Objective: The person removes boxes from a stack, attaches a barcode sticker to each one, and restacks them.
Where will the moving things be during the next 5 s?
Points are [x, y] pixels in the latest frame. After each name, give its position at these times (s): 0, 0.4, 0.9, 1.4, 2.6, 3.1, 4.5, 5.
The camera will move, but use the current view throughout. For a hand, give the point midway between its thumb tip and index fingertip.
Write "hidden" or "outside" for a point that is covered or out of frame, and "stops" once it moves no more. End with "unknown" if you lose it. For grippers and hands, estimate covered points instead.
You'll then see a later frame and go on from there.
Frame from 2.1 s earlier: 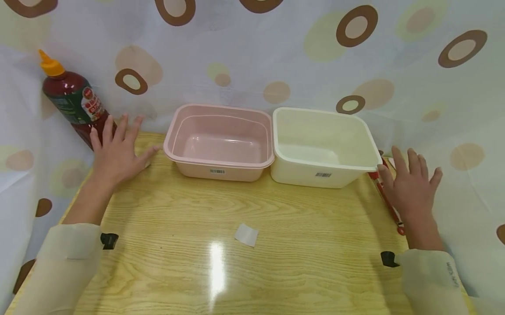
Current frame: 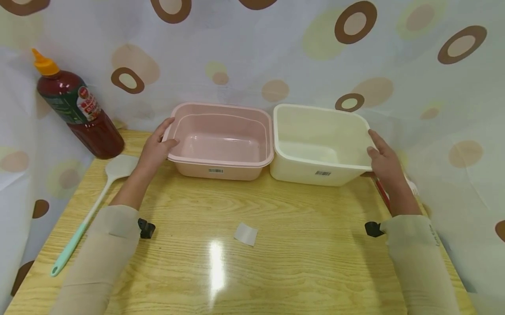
cream white plastic box: [324, 146] [323, 146] [323, 146] [323, 147] [340, 134] [341, 125] [306, 104] [281, 104]
right hand: [370, 137] [370, 138] [370, 138] [369, 137] [395, 125] [398, 114] [367, 95] [341, 96]

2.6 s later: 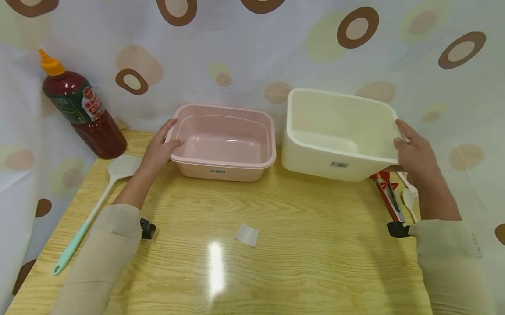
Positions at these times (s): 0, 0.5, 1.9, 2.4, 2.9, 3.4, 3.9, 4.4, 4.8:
cream white plastic box: [342, 136] [343, 127] [308, 106] [283, 106] [242, 101] [226, 109] [226, 114] [226, 115] [225, 119]
left hand: [189, 129] [189, 129] [181, 123] stops
right hand: [396, 128] [398, 117] [369, 99] [343, 99] [314, 96] [296, 104] [293, 108] [293, 112] [289, 116]

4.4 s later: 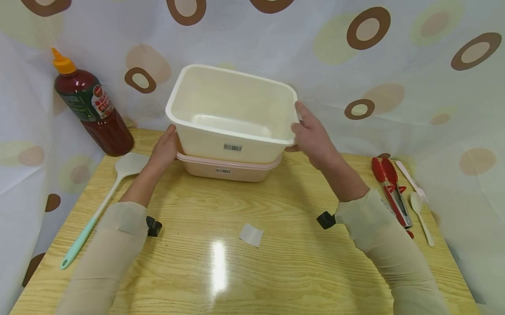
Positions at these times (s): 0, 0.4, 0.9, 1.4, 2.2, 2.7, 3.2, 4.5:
cream white plastic box: [233, 115] [232, 119] [234, 126] [233, 127] [232, 130] stops
right hand: [300, 113] [296, 117] [295, 125] [294, 126] [291, 130] stops

